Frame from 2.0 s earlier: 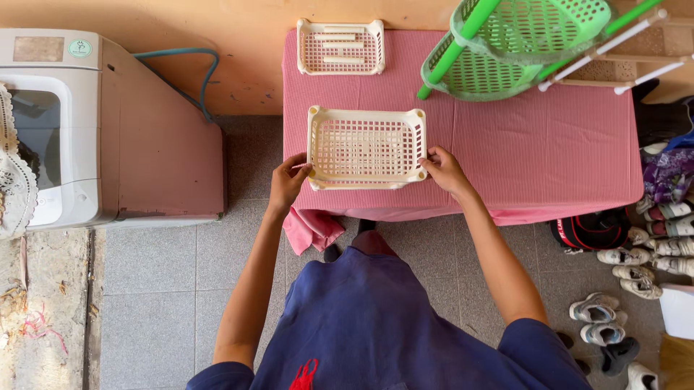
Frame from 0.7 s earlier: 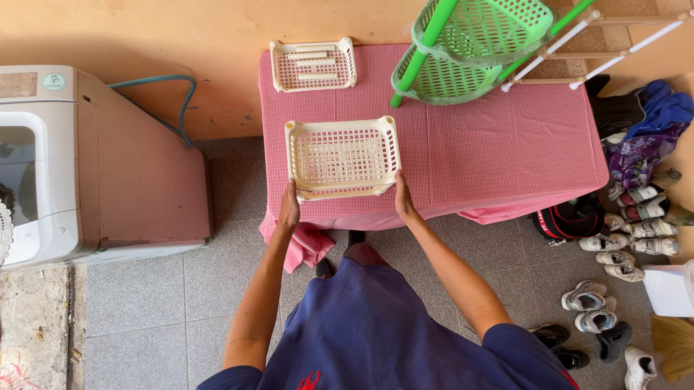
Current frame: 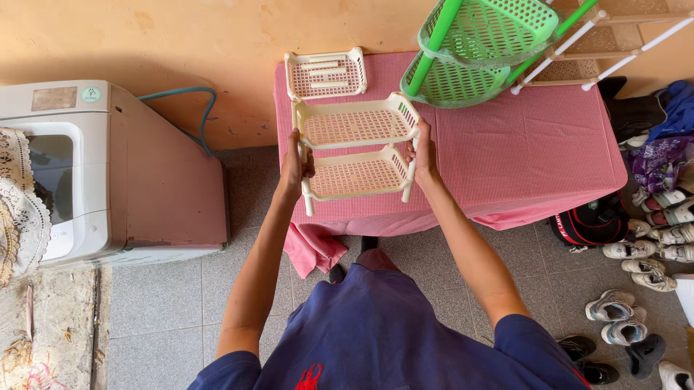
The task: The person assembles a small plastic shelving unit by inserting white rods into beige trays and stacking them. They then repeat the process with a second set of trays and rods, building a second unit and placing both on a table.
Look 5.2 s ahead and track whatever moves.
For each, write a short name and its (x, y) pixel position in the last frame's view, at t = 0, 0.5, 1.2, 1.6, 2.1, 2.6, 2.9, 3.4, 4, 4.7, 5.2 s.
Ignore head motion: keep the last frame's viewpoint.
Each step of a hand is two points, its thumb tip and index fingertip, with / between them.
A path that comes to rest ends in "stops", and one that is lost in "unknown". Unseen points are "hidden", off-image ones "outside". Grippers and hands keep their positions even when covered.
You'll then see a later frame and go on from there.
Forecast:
beige two-tier plastic rack: (356, 149) (353, 149) (351, 150) (354, 148) (377, 147) (400, 163) (418, 141) (426, 117) (398, 87) (360, 132) (361, 144)
left hand: (293, 130)/(307, 154) (291, 131)/(302, 147) (288, 136)/(299, 151) (291, 136)/(302, 152) (314, 151)/(311, 152) (410, 149)/(387, 139) (438, 130)/(409, 132) (452, 101)/(420, 115) (442, 118)/(412, 120) (400, 78)/(367, 40) (419, 100)/(383, 80)
right hand: (422, 121)/(404, 135) (421, 121)/(406, 138) (419, 120)/(404, 139) (421, 125)/(408, 136) (460, 137)/(442, 146) (464, 136)/(444, 135) (474, 111)/(454, 110) (482, 90)/(464, 87) (465, 73)/(449, 70) (395, 93)/(375, 101) (386, 113)/(379, 113)

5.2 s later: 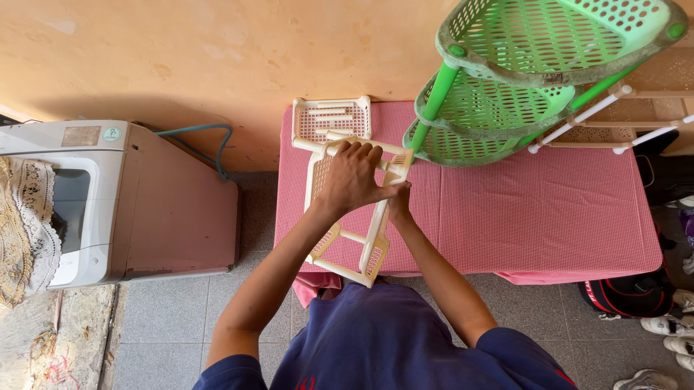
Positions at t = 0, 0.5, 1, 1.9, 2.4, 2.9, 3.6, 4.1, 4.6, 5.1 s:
white plastic rod: (334, 131) (334, 131) (334, 131) (334, 131) (334, 131) (329, 111) (317, 180) (307, 186) (311, 186) (313, 187)
left hand: (403, 192)/(371, 165) (403, 190)/(366, 175) (397, 188)/(367, 156) (311, 230)/(313, 236) (313, 236)/(311, 240) (314, 237)/(310, 235) (317, 240)/(316, 240) (311, 217)/(292, 201) (312, 190)/(304, 174) (310, 187)/(305, 175)
right hand: (388, 173)/(383, 170) (389, 174)/(385, 171) (390, 174)/(383, 175) (324, 194)/(346, 197) (333, 137)/(333, 127) (327, 125)/(333, 122) (311, 190)/(313, 187) (305, 192)/(310, 187) (315, 190)/(312, 174) (341, 123)/(343, 114)

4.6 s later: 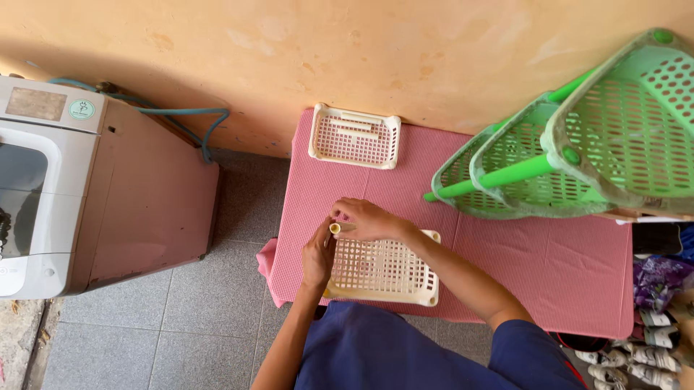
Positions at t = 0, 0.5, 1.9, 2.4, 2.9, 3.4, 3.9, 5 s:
white plastic rod: (357, 133) (357, 133) (461, 254) (452, 237) (455, 234) (461, 233) stops
white plastic rod: (351, 125) (351, 125) (351, 125) (351, 125) (351, 125) (351, 125) (346, 128) (367, 289)
left hand: (335, 232)/(329, 213) (333, 228)/(330, 214) (340, 223)/(337, 219) (342, 223)/(338, 218) (346, 227)/(341, 221) (341, 229)/(338, 220) (337, 232)/(334, 220) (326, 278)/(330, 263)
right hand: (339, 234)/(338, 214) (362, 141)/(365, 130) (461, 261)/(461, 253) (451, 229)/(456, 232) (448, 223)/(458, 222) (368, 146)/(377, 133) (359, 138)/(360, 126) (373, 297)/(373, 284)

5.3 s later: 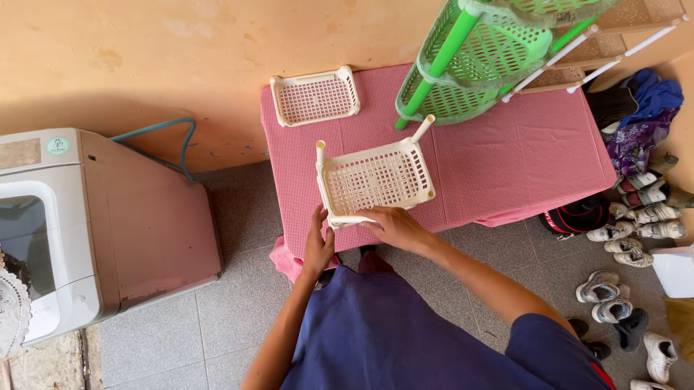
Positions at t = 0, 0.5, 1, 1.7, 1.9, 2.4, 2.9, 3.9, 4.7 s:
white plastic rod: (354, 220) (338, 221) (336, 220) (333, 218) (332, 227) (328, 223) (336, 205) (339, 219) (336, 222)
white plastic rod: (317, 78) (317, 78) (317, 78) (317, 78) (317, 78) (306, 74) (370, 78) (442, 196) (440, 194)
left hand: (331, 227)/(320, 204) (345, 229)/(335, 207) (340, 232)/(337, 211) (337, 226)/(332, 217) (337, 231)/(330, 225) (332, 226)/(327, 222) (341, 209)/(335, 203) (338, 201)/(336, 223) (335, 207)/(336, 226)
right hand: (365, 228)/(357, 214) (356, 221)/(352, 219) (333, 229)/(340, 222) (310, 89)/(311, 75) (308, 94)/(302, 79) (307, 86)/(310, 76) (379, 74)/(376, 72) (439, 200)/(444, 197) (432, 182)/(428, 201)

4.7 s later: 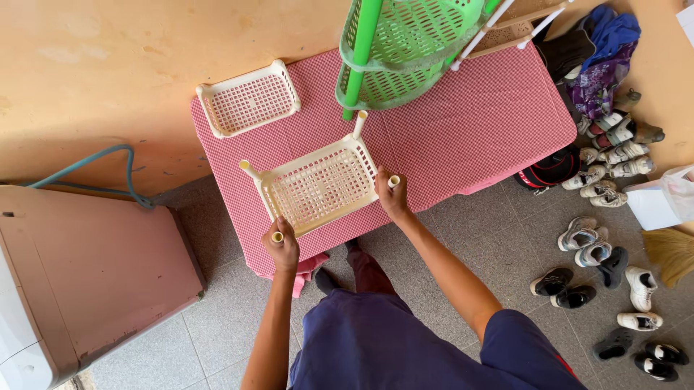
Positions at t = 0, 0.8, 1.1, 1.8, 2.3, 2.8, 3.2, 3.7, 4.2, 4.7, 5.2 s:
beige two-tier plastic rack: (320, 186) (318, 183) (318, 184) (314, 209) (223, 251) (229, 250) (237, 200) (249, 200) (251, 318) (256, 273) (250, 312)
white plastic rod: (250, 171) (250, 171) (250, 171) (242, 135) (298, 116) (331, 131) (356, 95) (364, 113) (357, 208) (352, 281) (377, 350)
white plastic rod: (359, 125) (359, 125) (359, 125) (356, 128) (333, 200) (334, 205) (335, 209) (361, 268) (383, 377) (387, 306) (369, 274)
white plastic rod: (279, 236) (279, 235) (280, 232) (258, 169) (343, 232) (339, 234) (346, 180) (386, 89) (337, 208) hidden hidden
white plastic rod: (391, 182) (388, 180) (389, 178) (386, 160) (353, 279) (349, 300) (346, 289) (376, 309) (351, 284) (353, 195) (339, 196)
left hand: (282, 217)/(289, 236) (281, 217)/(288, 235) (283, 215)/(288, 231) (279, 216)/(277, 214) (284, 281)/(260, 260) (298, 280)/(271, 263) (280, 272)/(215, 221) (286, 297)/(278, 282) (297, 319)/(268, 309) (299, 349)/(255, 304) (295, 316)/(266, 307)
right hand: (381, 171)/(381, 191) (380, 169)/(378, 190) (378, 168)/(378, 190) (372, 200)/(369, 194) (367, 282)/(377, 232) (337, 253)/(357, 233) (345, 194)/(361, 176) (384, 118)/(408, 68) (351, 299)/(376, 277) (353, 215)/(361, 195) (371, 306)/(367, 262)

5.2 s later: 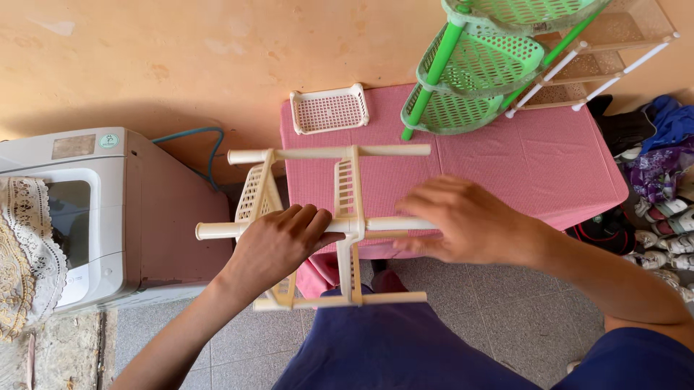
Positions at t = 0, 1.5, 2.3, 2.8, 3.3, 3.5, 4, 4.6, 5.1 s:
beige two-tier plastic rack: (301, 227) (327, 176) (316, 276) (325, 263) (337, 228) (338, 201) (345, 179) (342, 185) (343, 186)
white plastic rod: (393, 298) (412, 281) (388, 263) (400, 254) (278, 193) (264, 149) (290, 140) (285, 162) (287, 163)
white plastic rod: (401, 224) (447, 110) (389, 204) (415, 192) (418, 145) (404, 117) (392, 134) (387, 156) (390, 158)
white plastic rod: hidden (405, 233) (414, 345) (417, 340) (327, 313) (301, 250) (299, 202) (294, 222) (295, 223)
white plastic rod: (394, 151) hidden hidden hidden (454, 228) (445, 191) (406, 187) (401, 201) (402, 202)
left hand: (334, 242)/(314, 228) (343, 273)/(339, 255) (352, 278)/(327, 265) (350, 268)/(328, 252) (267, 209)/(265, 208) (266, 170)/(279, 170) (300, 177)/(300, 168) (291, 189)/(297, 190) (270, 216)/(276, 212)
right hand: (400, 239)/(405, 205) (439, 115)/(454, 104) (396, 271)/(411, 260) (402, 267)/(407, 258) (451, 169)/(412, 173) (406, 175)/(392, 187) (392, 169)/(383, 179) (394, 141)/(388, 148) (352, 119)/(356, 126)

